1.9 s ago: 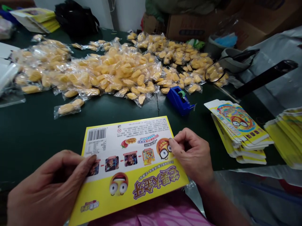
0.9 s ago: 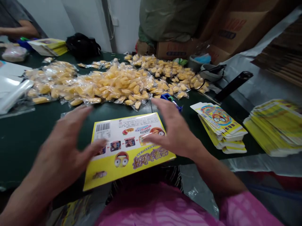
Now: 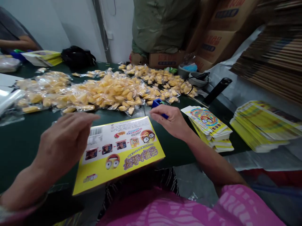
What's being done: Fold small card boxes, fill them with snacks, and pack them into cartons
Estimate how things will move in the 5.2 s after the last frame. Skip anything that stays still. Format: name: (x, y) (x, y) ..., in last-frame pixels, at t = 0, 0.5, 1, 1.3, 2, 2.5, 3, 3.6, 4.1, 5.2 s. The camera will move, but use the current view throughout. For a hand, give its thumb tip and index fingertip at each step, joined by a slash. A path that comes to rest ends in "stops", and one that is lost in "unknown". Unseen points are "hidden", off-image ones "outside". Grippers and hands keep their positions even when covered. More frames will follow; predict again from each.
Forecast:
plastic-wrapped pack of yellow snack boxes: (119, 153) (123, 148) (123, 147) (128, 148) (125, 155) (120, 146) (115, 145) (90, 168) (67, 156) (74, 170)
left hand: (95, 125)/(102, 119) (134, 170)/(142, 140) (137, 169)/(143, 139) (119, 157)/(123, 136) (47, 214)/(43, 167) (90, 162)/(91, 150) (74, 143)/(88, 139) outside/(25, 188) outside/(8, 170) outside
right hand: (151, 113)/(148, 115) (150, 133)/(153, 135) (142, 127)/(141, 117) (132, 139)/(128, 126) (178, 131)/(165, 120) (150, 152)/(146, 137) (136, 132)/(136, 138) (108, 137)/(126, 146) (78, 122)/(95, 127) (93, 155)/(99, 156)

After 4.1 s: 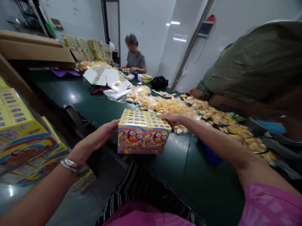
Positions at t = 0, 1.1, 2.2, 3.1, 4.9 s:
plastic-wrapped pack of yellow snack boxes: (143, 132) (148, 149) hidden (65, 87) (65, 87)
left hand: (119, 119)/(130, 122) (127, 168)/(118, 140) (98, 121)/(95, 115) (89, 118)/(90, 115) (176, 147)/(176, 145)
right hand: (157, 118)/(161, 126) (164, 141)/(160, 145) unknown

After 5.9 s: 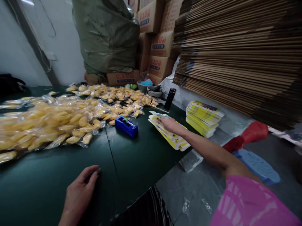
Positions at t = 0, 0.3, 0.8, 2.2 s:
small yellow cartoon card box: (164, 121) (141, 113) outside (69, 206)
left hand: (97, 171)/(97, 167) (109, 172)/(110, 163) (43, 214)/(65, 184) (60, 192)/(65, 186)
right hand: (162, 121)/(161, 119) (154, 125)/(147, 120) unknown

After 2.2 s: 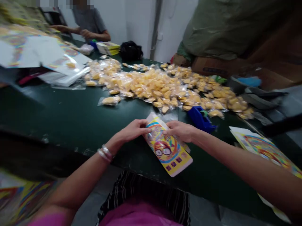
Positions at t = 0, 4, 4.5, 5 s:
small yellow cartoon card box: (166, 146) hidden (128, 168) (135, 160)
left hand: (154, 130)/(155, 129) outside/(27, 225) unknown

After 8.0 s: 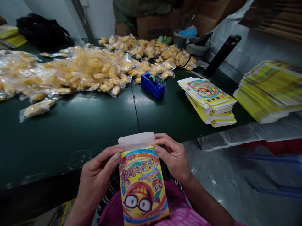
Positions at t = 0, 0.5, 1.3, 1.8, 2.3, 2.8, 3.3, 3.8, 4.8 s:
small yellow cartoon card box: (143, 185) (143, 194) (144, 197) (139, 198) (139, 164) (139, 145) (139, 147) (141, 144) (140, 144)
left hand: (120, 153)/(122, 152) (124, 154)/(125, 162) (129, 158)/(133, 151) (122, 160)/(125, 155) unknown
right hand: (153, 146)/(152, 148) (155, 153)/(156, 157) (159, 158)/(156, 154) (152, 159)/(150, 154) (162, 103)/(160, 100) (160, 69)/(162, 79) (167, 84)/(167, 79) (164, 83)/(164, 81) (163, 85)/(165, 85)

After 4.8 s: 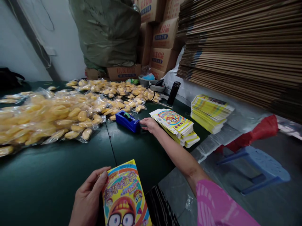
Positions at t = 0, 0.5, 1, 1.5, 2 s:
small yellow cartoon card box: (125, 201) (125, 196) (140, 191) (164, 199) (180, 198)
strip of clear tape: (139, 123) (133, 139) (159, 195) (178, 206) (185, 198)
left hand: (109, 170)/(108, 170) (105, 170)/(106, 167) (129, 192)/(130, 185) (159, 204)/(170, 204) (176, 217)/outside
right hand: (139, 121)/(141, 121) (136, 143)/(140, 144) (164, 183)/(163, 187) (187, 201)/(182, 202) (187, 197)/(179, 204)

